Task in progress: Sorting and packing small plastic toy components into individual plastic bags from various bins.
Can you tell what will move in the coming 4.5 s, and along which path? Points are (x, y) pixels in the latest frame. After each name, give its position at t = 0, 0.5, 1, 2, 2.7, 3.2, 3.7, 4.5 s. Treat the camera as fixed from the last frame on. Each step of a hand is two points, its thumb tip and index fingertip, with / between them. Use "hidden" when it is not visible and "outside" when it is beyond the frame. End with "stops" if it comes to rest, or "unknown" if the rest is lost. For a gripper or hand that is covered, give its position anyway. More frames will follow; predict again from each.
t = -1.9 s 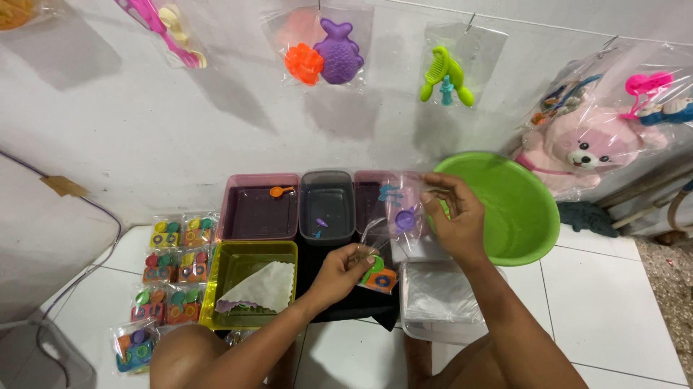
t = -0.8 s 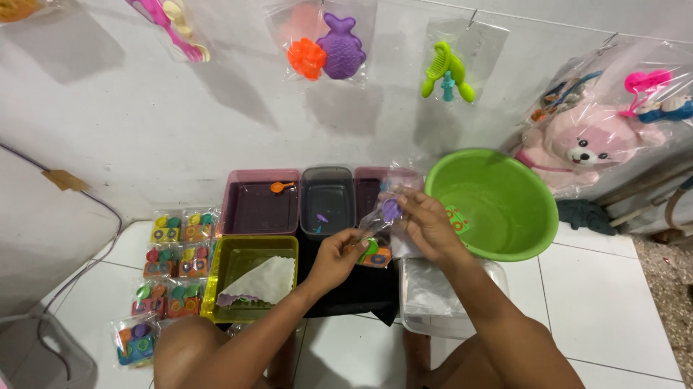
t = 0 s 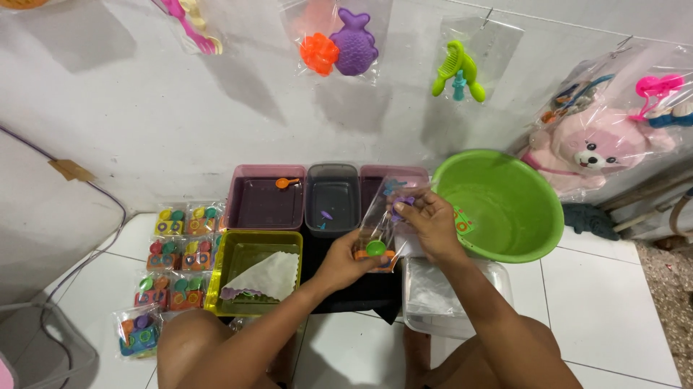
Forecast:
clear plastic bag with orange toy stove and green pan: (381, 232) (383, 239) (382, 241) (382, 239) (374, 233) (363, 228) (358, 228) (357, 227)
small purple toy pan: (398, 207) (384, 233) (383, 239) (389, 245) (386, 235) (374, 220) (366, 217) (370, 228)
left hand: (391, 262)/(386, 239) (382, 261)/(381, 250) (382, 259)/(382, 251) (379, 254)/(381, 248) (376, 245)/(376, 236) (366, 230)/(365, 216) (358, 221)/(358, 211) (360, 223)/(363, 215)
right hand: (395, 205)/(400, 191) (396, 209)/(394, 200) (377, 233)/(378, 210) (375, 234)/(376, 212) (384, 216)/(384, 209) (388, 215)/(383, 202) (372, 239)/(370, 216) (376, 218)/(375, 208)

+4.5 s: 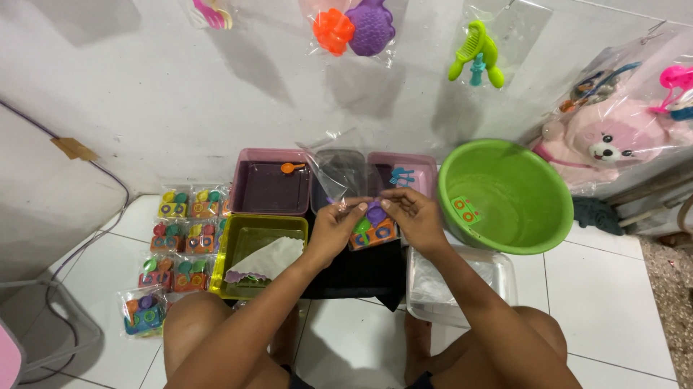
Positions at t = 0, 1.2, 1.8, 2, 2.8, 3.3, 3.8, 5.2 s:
clear plastic bag with orange toy stove and green pan: (363, 212) (373, 212) (380, 207) (380, 208) (378, 204) (373, 202) (371, 207) (371, 216)
small purple toy pan: (376, 214) (381, 222) (392, 212) (392, 213) (387, 211) (384, 210) stops
left hand: (366, 208)/(370, 200) (373, 215)/(373, 206) (361, 215)/(366, 201) (363, 213)/(366, 203) (355, 203)/(361, 198) (352, 200)/(353, 192) (351, 198)/(351, 191) (351, 204)/(355, 198)
right hand: (382, 204)/(381, 193) (384, 205)/(385, 204) (401, 194)/(403, 188) (403, 195)/(406, 188) (400, 196)/(402, 188) (397, 196)/(401, 185) (399, 197)/(408, 189) (397, 202)/(395, 200)

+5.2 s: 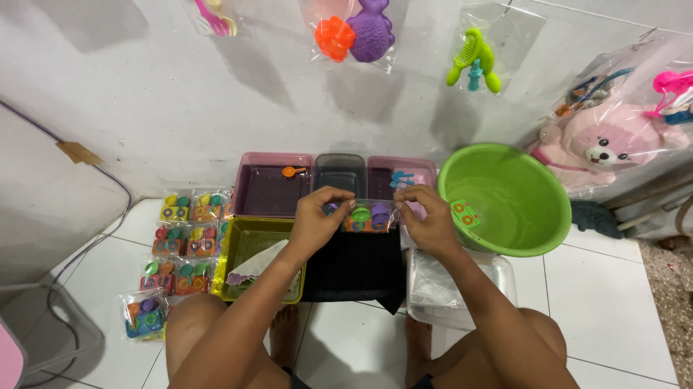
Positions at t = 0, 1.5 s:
clear plastic bag with orange toy stove and green pan: (370, 216) (373, 202)
small purple toy pan: (380, 214) (384, 191)
left hand: (351, 205)/(355, 198) (363, 214)/(358, 194)
right hand: (397, 203)/(394, 201) (384, 221)/(396, 183)

